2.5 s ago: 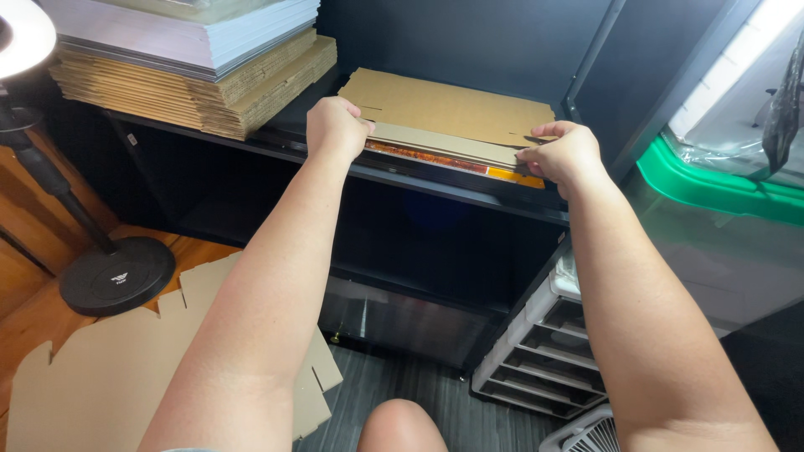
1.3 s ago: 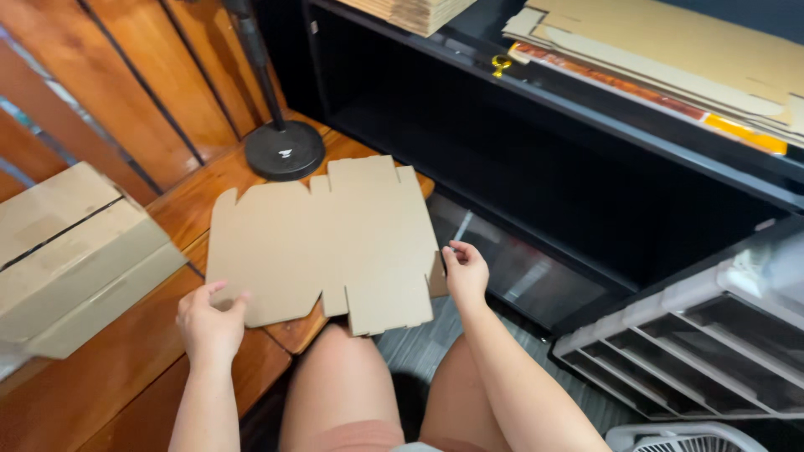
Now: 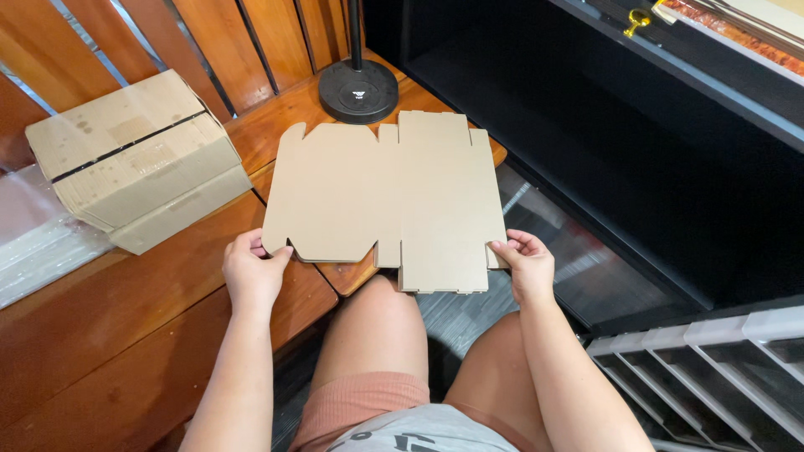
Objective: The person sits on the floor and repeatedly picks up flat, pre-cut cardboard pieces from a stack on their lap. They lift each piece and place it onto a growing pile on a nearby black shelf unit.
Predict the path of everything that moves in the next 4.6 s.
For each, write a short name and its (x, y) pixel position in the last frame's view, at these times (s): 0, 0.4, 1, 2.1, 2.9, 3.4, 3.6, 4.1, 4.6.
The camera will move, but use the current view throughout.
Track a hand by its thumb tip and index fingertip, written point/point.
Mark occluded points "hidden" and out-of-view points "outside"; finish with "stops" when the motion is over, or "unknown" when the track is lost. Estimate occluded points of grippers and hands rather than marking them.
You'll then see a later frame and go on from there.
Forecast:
flat die-cut cardboard box blank: (389, 198) (390, 198) (391, 195) (387, 193) (389, 191) (403, 188) (431, 192) (468, 193) (473, 195)
left hand: (288, 253)/(259, 236) (278, 247)/(260, 233) (281, 239)/(259, 227) (278, 231)/(253, 221) (263, 225)/(260, 222) (334, 189)/(312, 168) (414, 224)/(386, 166) (417, 226)/(403, 210) (432, 212)/(421, 212)

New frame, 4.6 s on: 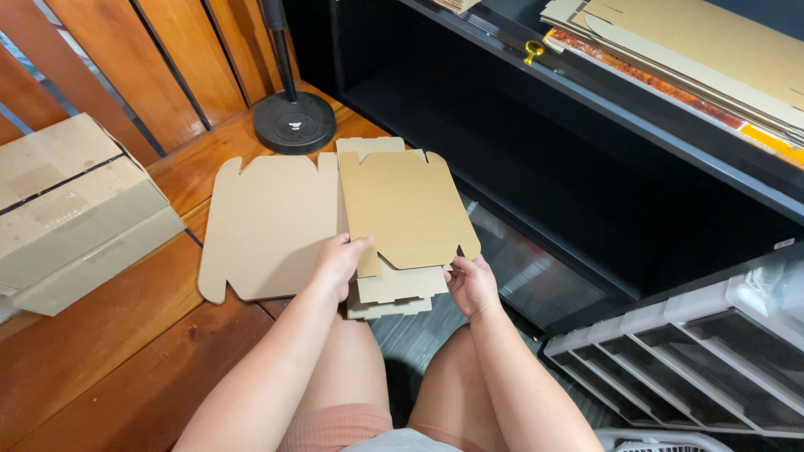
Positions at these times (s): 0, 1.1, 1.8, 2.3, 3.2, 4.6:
flat die-cut cardboard box blank: (402, 218) (447, 215) (446, 215) (506, 171) (760, 1) (722, 43)
left hand: (373, 237)/(365, 237) (426, 220)/(413, 213) (367, 180)/(357, 168) (354, 177)/(363, 163) outside outside
right hand: (448, 255)/(454, 244) (452, 272)/(474, 264) (494, 308)/(504, 269) (629, 301)/(656, 242) outside outside

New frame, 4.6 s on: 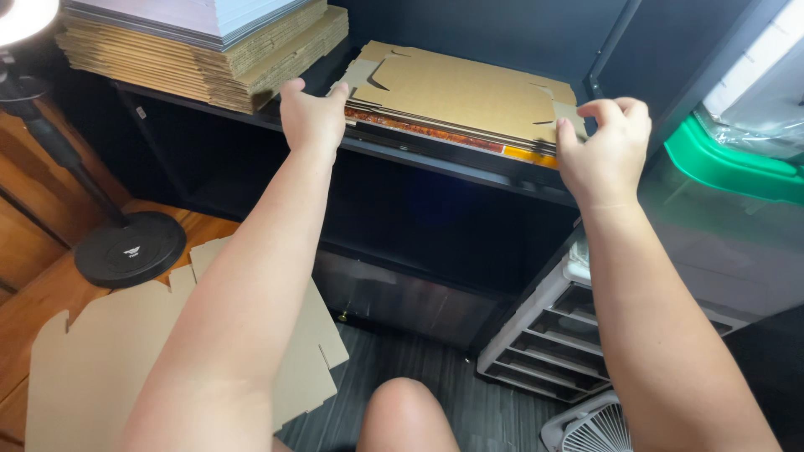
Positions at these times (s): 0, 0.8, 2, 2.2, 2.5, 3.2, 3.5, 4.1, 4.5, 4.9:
flat die-cut cardboard box blank: (460, 93) (377, 115) stops
flat die-cut cardboard box blank: (144, 352) (144, 352) (59, 424) (60, 425) (77, 414) (126, 386) (165, 362) (176, 353) (133, 370) (97, 385)
left hand: (340, 82)/(299, 82) (94, 428)/(58, 430) outside outside outside (81, 440)/(60, 449) (114, 418)/(96, 421) (148, 414)/(116, 393) (151, 414)/(117, 394) (149, 415)/(122, 394)
right hand: (563, 119)/(579, 115) (343, 312)/(343, 303) (318, 344)/(334, 329) (326, 341)/(340, 320) (332, 339)/(340, 323) (360, 315)/(361, 309) (379, 312)/(376, 303) (411, 294)/(379, 293) (379, 283)/(344, 282) (307, 281)/(265, 291)

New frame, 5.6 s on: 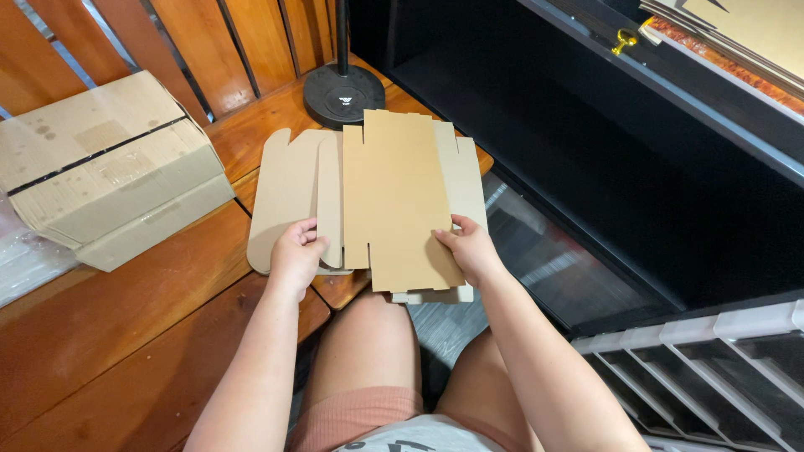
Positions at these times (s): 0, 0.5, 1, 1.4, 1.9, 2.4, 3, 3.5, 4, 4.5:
flat die-cut cardboard box blank: (396, 201) (401, 202) (425, 218) (449, 181) (428, 156) (418, 169) (470, 150) (784, 25) outside outside
left hand: (324, 241)/(313, 221) (337, 218)/(325, 212) (379, 192)/(369, 183) (404, 166)/(383, 161) (400, 175)/(376, 178) (362, 183)/(330, 176) (364, 215)/(350, 163) (595, 89)/(593, 1) outside outside
right hand: (436, 232)/(448, 217) (449, 238)/(449, 217) (504, 241)/(487, 223) (578, 237)/(529, 220) (508, 230)/(532, 225) (478, 235)/(502, 205) (556, 241)/(592, 189) outside outside outside

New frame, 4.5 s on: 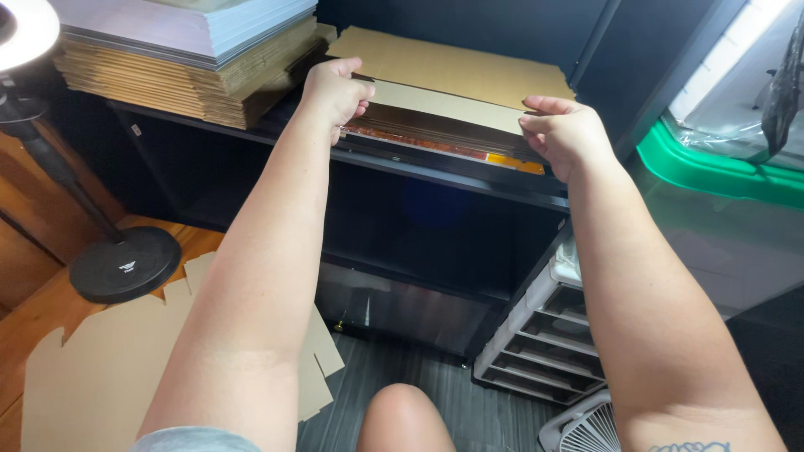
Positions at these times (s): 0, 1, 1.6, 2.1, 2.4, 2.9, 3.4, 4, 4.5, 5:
flat die-cut cardboard box blank: (452, 78) (448, 104) (448, 103) (449, 101) (449, 101) (314, 159) stops
flat die-cut cardboard box blank: (141, 364) (141, 364) (141, 364) (141, 364) (141, 364) (141, 364) (141, 364) (151, 385) stops
left hand: (365, 94)/(353, 61) (362, 119)/(361, 104) (363, 121)/(367, 111) (363, 120)/(369, 113) (357, 119)/(356, 104) (240, 310)/(234, 292) outside outside outside outside
right hand: (520, 122)/(524, 102) (512, 152)/(520, 135) (514, 153)/(525, 137) (513, 150)/(524, 137) (524, 143)/(544, 123) (376, 245)/(379, 219) (320, 349)/(336, 335) (314, 360)/(335, 355) (314, 357)/(334, 351) (330, 342)/(340, 343)

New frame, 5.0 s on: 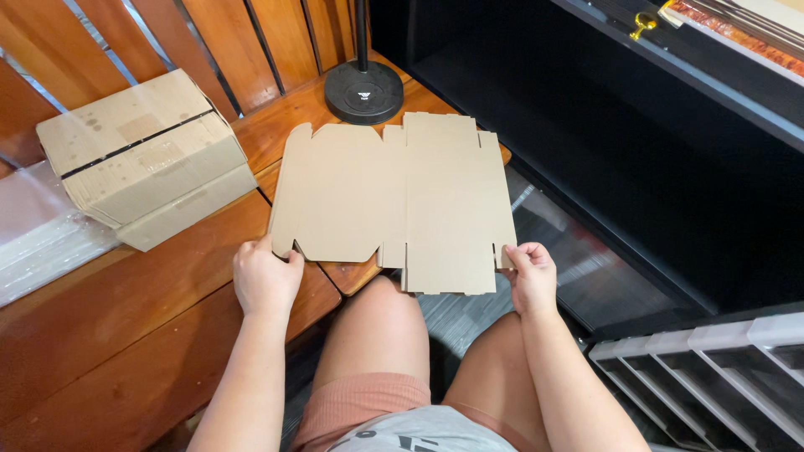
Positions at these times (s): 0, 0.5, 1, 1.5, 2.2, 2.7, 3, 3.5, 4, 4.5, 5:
flat die-cut cardboard box blank: (396, 198) (405, 198) (410, 194) (416, 194) (420, 189) (476, 178) (486, 190) (490, 194) (497, 165) (474, 145) (472, 158)
left hand: (289, 258)/(273, 242) (292, 229)/(280, 217) (302, 223)/(292, 222) (319, 224)/(294, 217) (318, 160)/(331, 158) (442, 188)/(438, 194) (445, 203)/(428, 209) (453, 201)/(442, 188) (465, 197)/(448, 174) (460, 186)/(434, 168) (399, 166)/(377, 146)
right hand: (508, 245)/(516, 251) (519, 241)/(525, 245) (490, 257)/(516, 235) (491, 253)/(521, 228) (496, 254)/(522, 232) (496, 253)/(521, 230) (500, 250)/(526, 227) (507, 250)/(532, 225) (533, 242)/(538, 231) (497, 233)/(510, 230) (524, 242)/(540, 236)

